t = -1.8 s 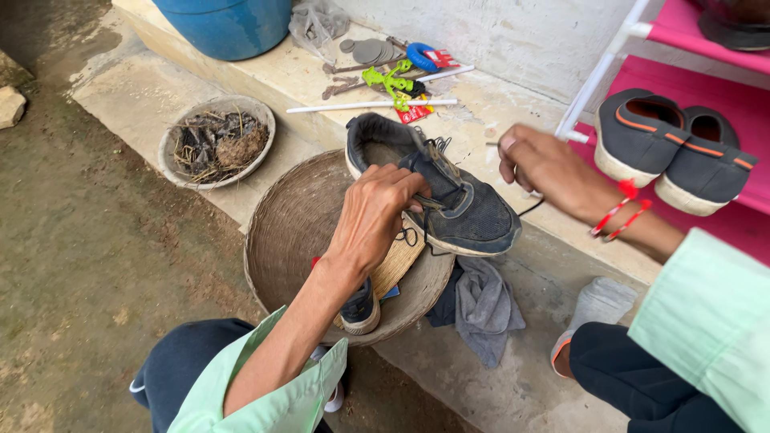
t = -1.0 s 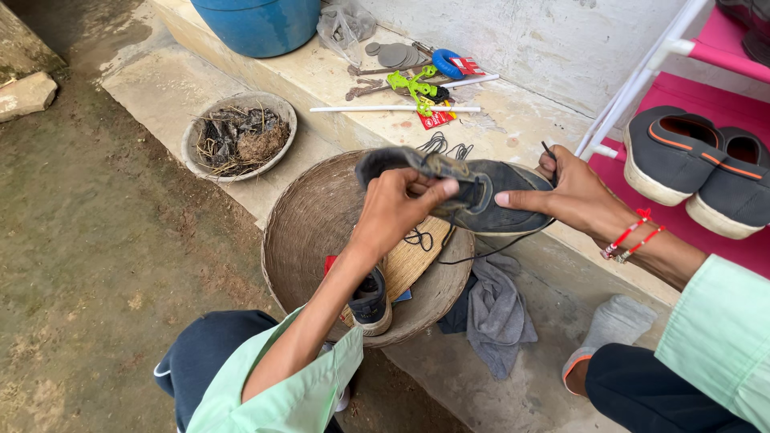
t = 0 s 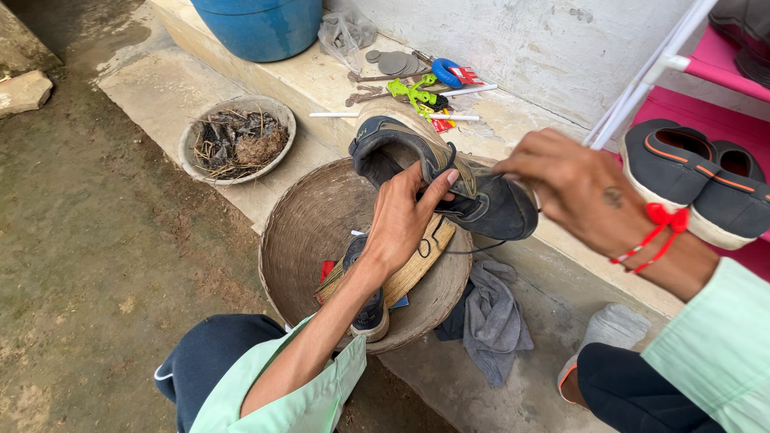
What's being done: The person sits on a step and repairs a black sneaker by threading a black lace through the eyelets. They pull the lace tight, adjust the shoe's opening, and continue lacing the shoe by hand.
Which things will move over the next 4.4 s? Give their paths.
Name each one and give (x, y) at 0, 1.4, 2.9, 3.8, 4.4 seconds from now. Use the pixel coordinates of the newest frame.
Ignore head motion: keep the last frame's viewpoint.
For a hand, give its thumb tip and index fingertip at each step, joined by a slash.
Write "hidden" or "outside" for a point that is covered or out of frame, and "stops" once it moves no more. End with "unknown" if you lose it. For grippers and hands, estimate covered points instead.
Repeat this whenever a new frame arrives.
black sneaker: (448, 183) (446, 209) (455, 229) (463, 233) (462, 231)
black shoelace: (484, 248) (454, 281) (448, 271) (451, 281) (443, 279)
left hand: (453, 173)/(448, 176) (457, 190)/(445, 203) (455, 204)/(451, 214) (462, 206)/(459, 216) (462, 207)/(450, 219)
right hand: (512, 179)/(495, 169) (479, 210)/(481, 199) (473, 230)/(467, 206) (492, 207)/(477, 199) (494, 205)/(475, 187)

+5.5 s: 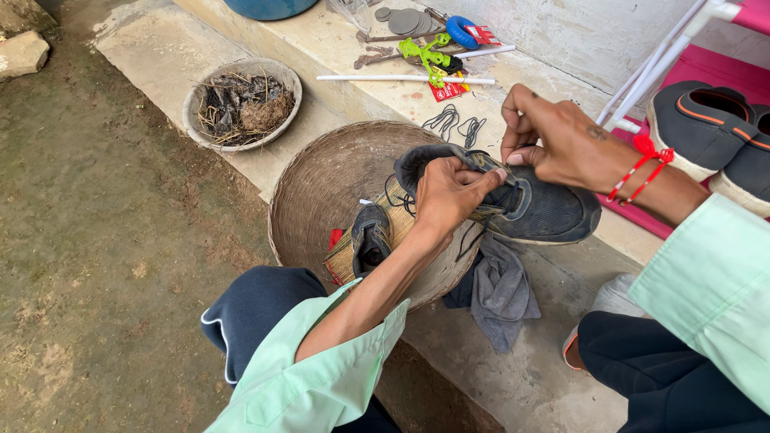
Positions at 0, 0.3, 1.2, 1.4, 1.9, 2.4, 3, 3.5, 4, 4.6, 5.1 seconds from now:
black sneaker: (500, 197) (495, 199) (495, 195) (494, 193) (493, 191) (496, 191) (492, 193) (490, 194) (486, 196) (473, 183) (476, 179)
black shoelace: (467, 243) (476, 244) (473, 245) (477, 241) (475, 238) (492, 207) (468, 244) (464, 238) (468, 240) (471, 238) (480, 223)
left hand: (500, 178)/(481, 187) (496, 170)/(489, 176) (492, 168)/(490, 174) (492, 170)/(488, 174) (491, 164)/(490, 167) (488, 167)/(490, 170) (485, 170)/(481, 173) (481, 167)/(480, 172) (482, 165)/(483, 170) (474, 157)/(477, 163) (472, 155)/(475, 162)
right hand: (516, 158)/(514, 125) (514, 159)/(519, 133) (515, 159)/(514, 140) (511, 159)/(509, 140) (507, 174)/(506, 142) (509, 160)/(516, 136) (509, 162)/(515, 142) (505, 171)/(507, 156) (500, 179)/(502, 162) (495, 181)/(494, 133) (498, 166)/(504, 157)

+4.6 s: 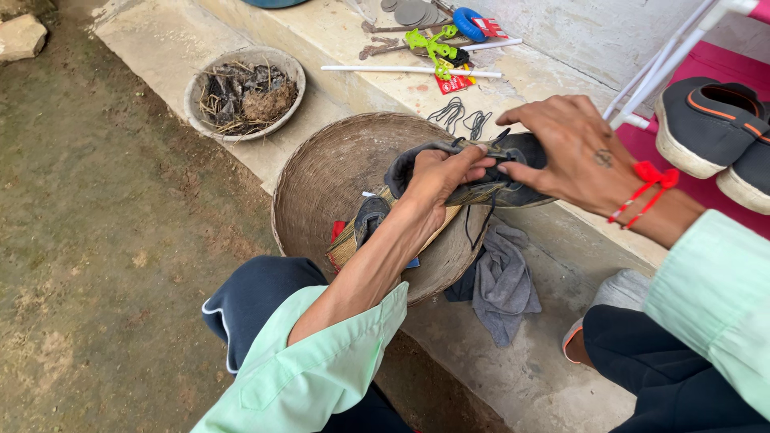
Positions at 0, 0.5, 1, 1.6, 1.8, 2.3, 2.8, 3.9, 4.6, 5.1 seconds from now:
black sneaker: (479, 173) (482, 170) (496, 155) (485, 164) (488, 165) (487, 170) (486, 159) (409, 126) (456, 130) (513, 150)
black shoelace: (476, 229) (486, 214) (504, 204) (485, 128) (484, 129) (484, 132) (488, 120) (488, 178) (479, 135) (504, 163)
left hand: (480, 147)/(482, 154) (478, 145)/(481, 153) (480, 143)/(460, 114) (475, 138)/(463, 136) (477, 139)/(466, 136) (480, 141)/(466, 140) (478, 130)/(464, 134) (390, 104)/(381, 99) (428, 103)/(421, 96) (488, 122)/(491, 107)
right hand: (502, 171)/(501, 122) (505, 157)/(511, 147) (512, 141)/(509, 122) (503, 135)/(514, 127) (495, 136)/(505, 129) (491, 143)/(500, 128) (496, 138)/(494, 126) (575, 249)/(584, 243) (526, 180)/(508, 188) (593, 101)/(572, 101)

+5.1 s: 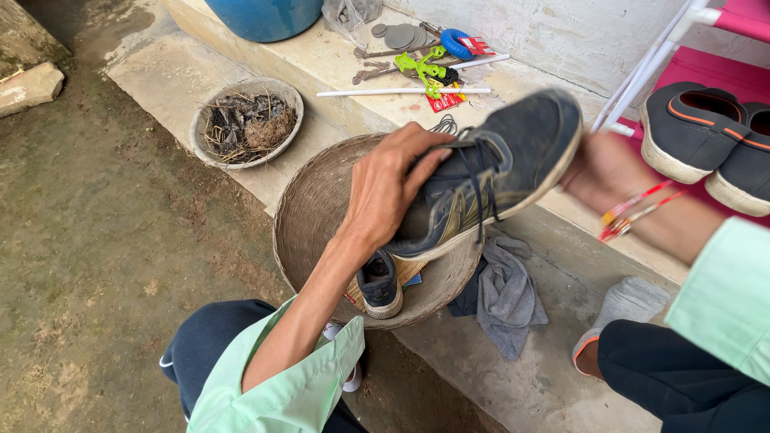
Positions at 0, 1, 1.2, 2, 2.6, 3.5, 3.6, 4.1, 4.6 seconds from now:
black sneaker: (472, 178) (415, 155) (413, 150) (450, 166) (389, 150) (359, 159) (362, 161) (355, 190) (407, 191)
black shoelace: (476, 186) (435, 147) (435, 147) (467, 196) (430, 200) (431, 200) (600, 282) (539, 187) (526, 221)
left hand: (445, 154)/(448, 140) (395, 140)/(391, 131) (390, 136)/(385, 125) (439, 146)/(431, 138) (363, 127)/(356, 126) (331, 139)/(327, 138) (334, 141)/(328, 141) (342, 160)/(343, 157) (399, 162)/(404, 159)
right hand: (557, 122)/(538, 124) (548, 152)/(540, 139) (517, 182)/(509, 172) (460, 156)/(469, 155) (477, 257)/(488, 257) (582, 288)/(582, 302) (588, 230)/(581, 246) (643, 151)/(624, 145) (597, 181)/(562, 143)

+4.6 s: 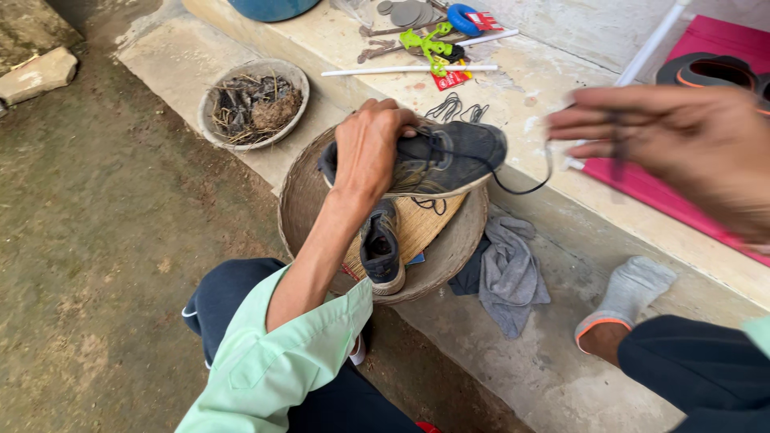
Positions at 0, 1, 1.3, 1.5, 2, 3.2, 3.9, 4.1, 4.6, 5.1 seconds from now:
black sneaker: (415, 159) (474, 141) (475, 125) (477, 135) (472, 135) (485, 156) (483, 158) (486, 159) (462, 148) (442, 120)
black shoelace: (535, 184) (557, 190) (565, 197) (567, 203) (542, 145) (539, 212) (547, 219) (552, 208) (486, 120) (468, 100)
left hand: (408, 129)/(412, 125) (470, 112)/(456, 70) (480, 152)/(458, 101) (480, 156)/(462, 122) (467, 150)/(453, 117) (466, 165)/(474, 145) (469, 162)/(477, 140) (464, 160)/(471, 128) (478, 153)/(460, 107) (458, 130)/(436, 88)
right hand: (613, 140)/(577, 102) (504, 181)/(503, 102) (511, 174)/(517, 99) (511, 182)/(516, 107) (579, 63)/(568, 52) (511, 131)/(501, 130) (494, 150)/(492, 142) (493, 153)/(491, 147) (490, 163)/(500, 130) (482, 179)/(475, 170)

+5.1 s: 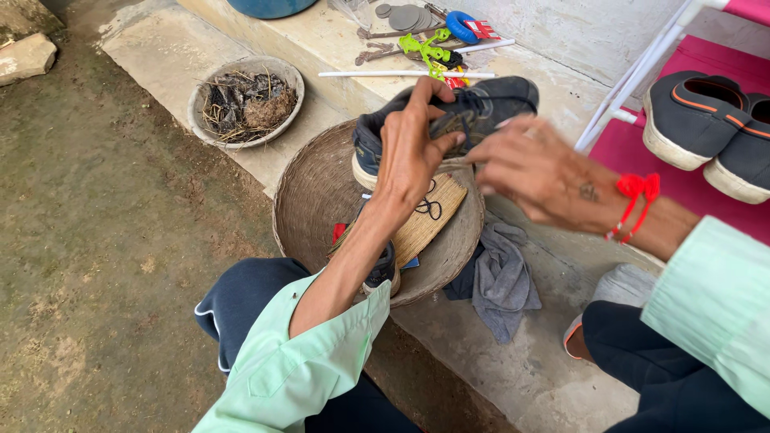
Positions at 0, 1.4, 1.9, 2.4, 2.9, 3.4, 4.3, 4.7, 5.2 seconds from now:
black sneaker: (448, 126) (495, 129) (491, 138) (485, 136) (469, 171) (419, 118) (409, 121) (457, 135) (474, 143)
black shoelace: (476, 108) (540, 167) (538, 177) (535, 159) (545, 126) (466, 172) (402, 178) (530, 158) (516, 210)
left hand: (462, 137)/(443, 95) (489, 160)/(490, 137) (471, 165)/(474, 143) (469, 164)/(468, 142) (466, 176)/(469, 154) (422, 125)/(416, 99) (401, 135)/(400, 120) (424, 154)/(439, 147) (433, 166)/(455, 157)
right hand: (486, 186)/(480, 176) (594, 110)/(596, 129) (591, 142)/(593, 147) (576, 136)/(587, 142) (591, 70)/(579, 98) (499, 238)/(522, 237) (555, 227)/(535, 218) (587, 107)/(590, 98) (542, 107)/(530, 97)

